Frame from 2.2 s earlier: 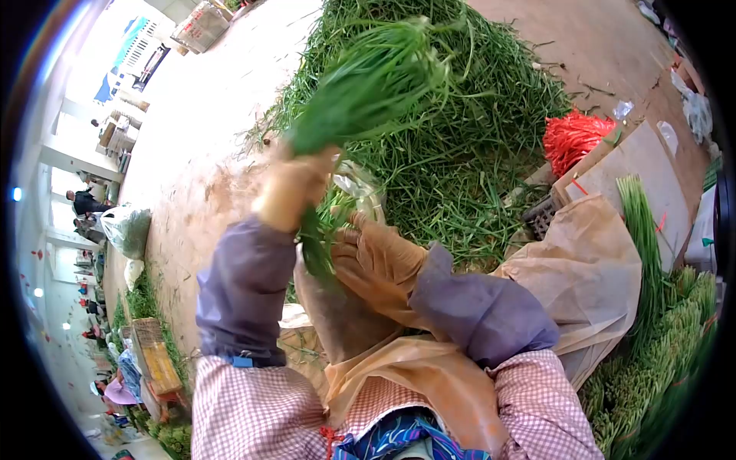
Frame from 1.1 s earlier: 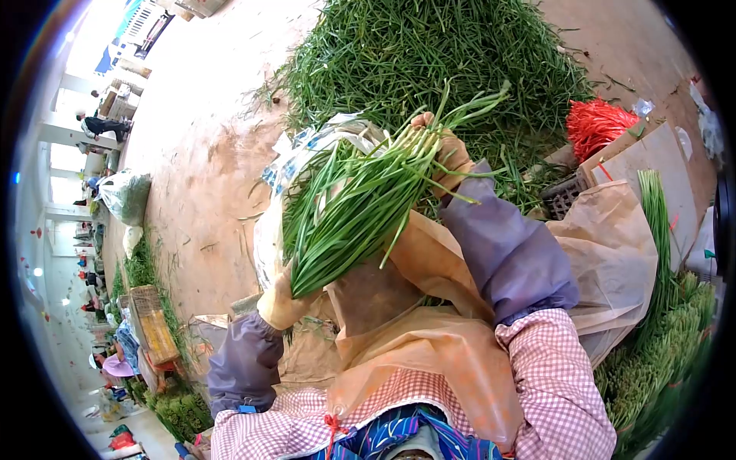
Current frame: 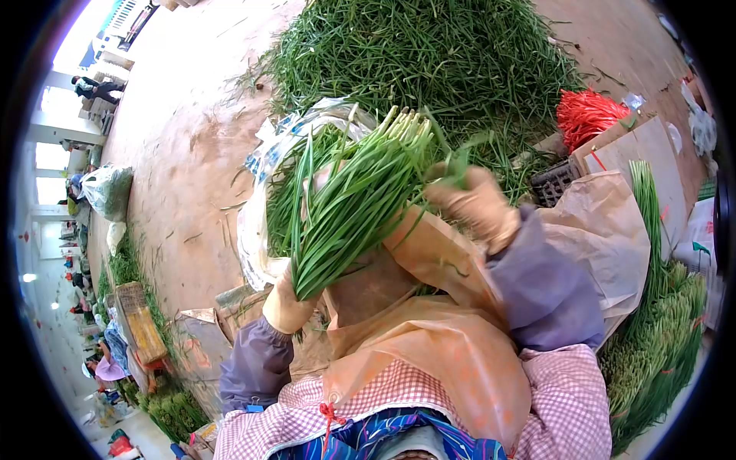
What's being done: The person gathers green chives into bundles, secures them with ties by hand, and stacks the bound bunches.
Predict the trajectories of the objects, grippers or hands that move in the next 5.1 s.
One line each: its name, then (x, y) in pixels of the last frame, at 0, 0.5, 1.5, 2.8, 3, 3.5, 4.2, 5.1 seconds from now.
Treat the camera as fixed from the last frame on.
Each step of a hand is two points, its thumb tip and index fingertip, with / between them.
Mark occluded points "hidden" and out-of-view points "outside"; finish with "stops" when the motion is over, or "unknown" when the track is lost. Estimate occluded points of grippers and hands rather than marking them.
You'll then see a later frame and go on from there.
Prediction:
bunch of green chives: (354, 201) (367, 217) (367, 234) (373, 247) (377, 246) (355, 233) (402, 222) (457, 267)
left hand: (322, 284)/(315, 256) (315, 290)/(306, 247) (309, 300)/(309, 258) (303, 298)/(314, 257) (303, 297)/(318, 256) (273, 266)/(305, 206) (317, 276)/(329, 226) (447, 309)/(457, 243)
right hand: (425, 185)/(426, 181) (509, 145)/(517, 128) (477, 109)/(477, 114) (492, 90)/(488, 89) (464, 153)/(459, 142) (444, 146)/(438, 154) (446, 166)/(390, 175) (502, 165)/(447, 152)

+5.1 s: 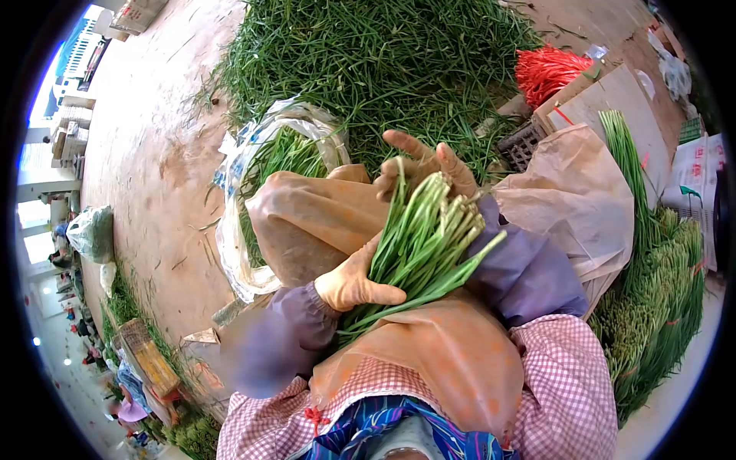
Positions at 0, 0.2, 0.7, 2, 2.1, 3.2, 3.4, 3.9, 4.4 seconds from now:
bunch of green chives: (416, 253) (414, 253) (390, 249) (386, 250) (385, 248) stops
left hand: (407, 300)/(416, 228) (412, 298)/(416, 243) (394, 292)/(393, 241) (392, 287)/(389, 232) (394, 286)/(388, 231) (382, 286)/(383, 233) (378, 280)/(380, 231) (388, 284)/(389, 235) (375, 291)/(378, 230)
right hand: (447, 139)/(387, 136) (475, 114)/(426, 111) (502, 138)/(484, 150) (516, 115)/(519, 110) (476, 157)/(479, 143) (485, 80)/(475, 75) (484, 109)/(490, 87) (420, 179)/(421, 181) (459, 211)/(425, 170)

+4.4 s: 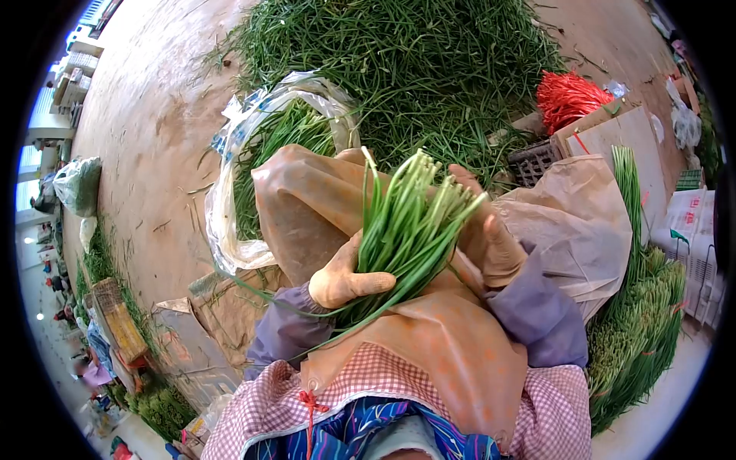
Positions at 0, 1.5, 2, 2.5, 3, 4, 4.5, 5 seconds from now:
bunch of green chives: (405, 236) (519, 146) (503, 175) (494, 182) (495, 179) (494, 169) (499, 174) (548, 180)
left hand: (395, 283)/(399, 220) (415, 192)/(393, 95) (381, 141)/(389, 134) (427, 200)/(429, 179) (400, 178)/(402, 165) (487, 206)/(473, 200) (434, 148)/(432, 148) (531, 222)/(540, 120)
right hand: (497, 215)/(457, 168) (590, 88)/(604, 68) (615, 133)/(613, 106) (608, 136)/(603, 108) (579, 124)/(584, 111) (554, 124)/(564, 118) (556, 125)/(570, 120) (567, 144)/(594, 111)

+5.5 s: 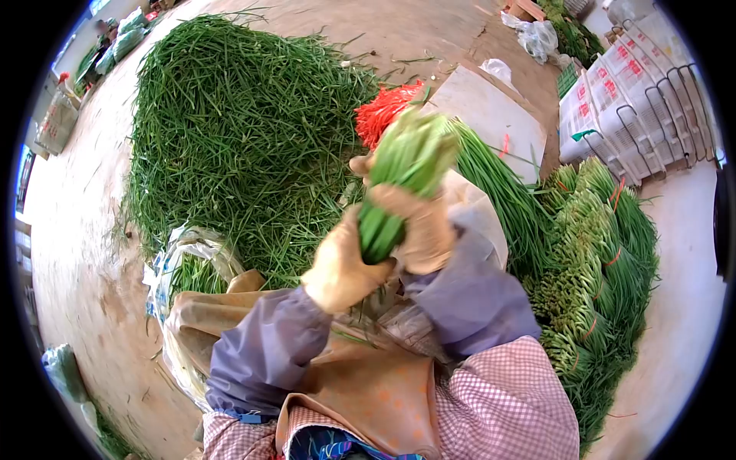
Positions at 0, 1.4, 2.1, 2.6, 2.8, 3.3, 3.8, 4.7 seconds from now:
bunch of green chives: (393, 195) hidden hidden hidden hidden hidden hidden (471, 177)
bunch of green chives: hidden (173, 281) (190, 266) (177, 277) (164, 293) (168, 336) (142, 283) (213, 324)
left hand: (396, 262)/(381, 207) (182, 291)/(171, 286) (192, 276)/(186, 265) (181, 284)/(170, 276) (171, 299)/(157, 289) (180, 338)/(178, 327) (195, 341)/(169, 324) (192, 379)/(232, 333)
right hand: (377, 189)/(383, 150) (223, 238)/(211, 228) (205, 300)/(204, 297) (195, 297)/(194, 297) (176, 285)/(175, 275) (167, 341)/(150, 328) (123, 243)/(120, 232) (192, 194)/(190, 193)

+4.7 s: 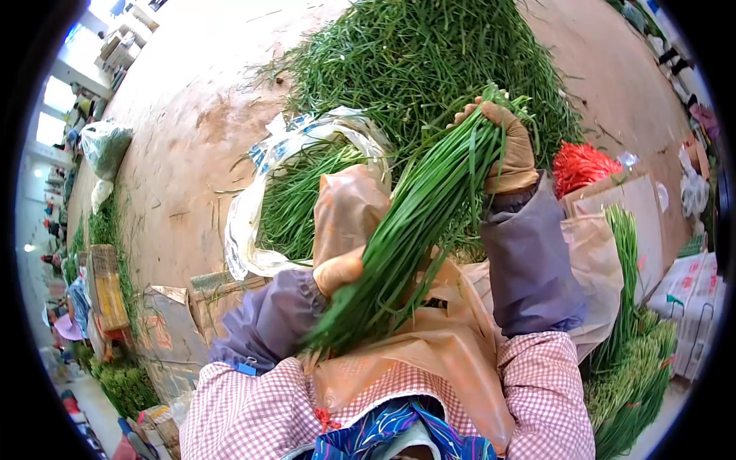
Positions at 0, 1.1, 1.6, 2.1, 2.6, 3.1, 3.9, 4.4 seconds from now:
bunch of green chives: (416, 224) (448, 81) (365, 205) (362, 224) (366, 236) (368, 239) (367, 252) (364, 263)
left hand: (357, 262)/(419, 245) (413, 132)/(406, 104) (302, 292)/(316, 266) (309, 306)/(320, 279) (316, 310)/(319, 266) (311, 312)/(321, 269) (308, 312)/(328, 270) (310, 301)/(329, 256)
right hand: (489, 105)/(479, 101) (484, 166)/(427, 139) (453, 137)/(444, 132) (426, 195)/(437, 172) (449, 172)/(452, 158) (499, 155)/(494, 155) (399, 159)/(380, 147) (458, 158)/(476, 131)

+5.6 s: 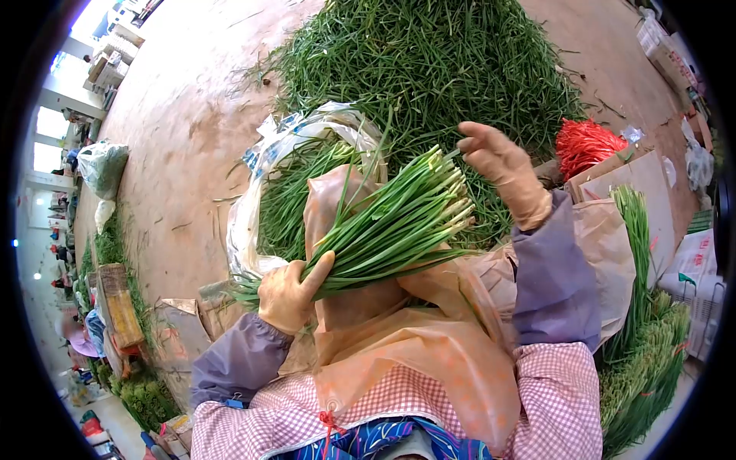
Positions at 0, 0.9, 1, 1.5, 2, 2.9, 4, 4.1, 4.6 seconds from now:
bunch of green chives: (379, 236) (372, 243) (369, 246) (361, 258) (363, 268) (365, 231) (340, 217) (339, 217) (348, 220)
left hand: (309, 284)/(336, 252) (307, 277)/(334, 253) (310, 276)/(334, 254) (303, 276)/(342, 258) (306, 280)/(321, 243) (320, 287)/(312, 245) (314, 299)/(314, 278) (314, 300)/(315, 279) (322, 300)/(322, 273)
right hand: (469, 153)/(464, 126) (420, 172)/(421, 169) (457, 128)/(453, 140) (386, 232)/(391, 209) (402, 175)/(404, 185) (466, 191)/(463, 198) (577, 152)/(567, 146) (669, 182)/(655, 173) (460, 197)/(463, 159)

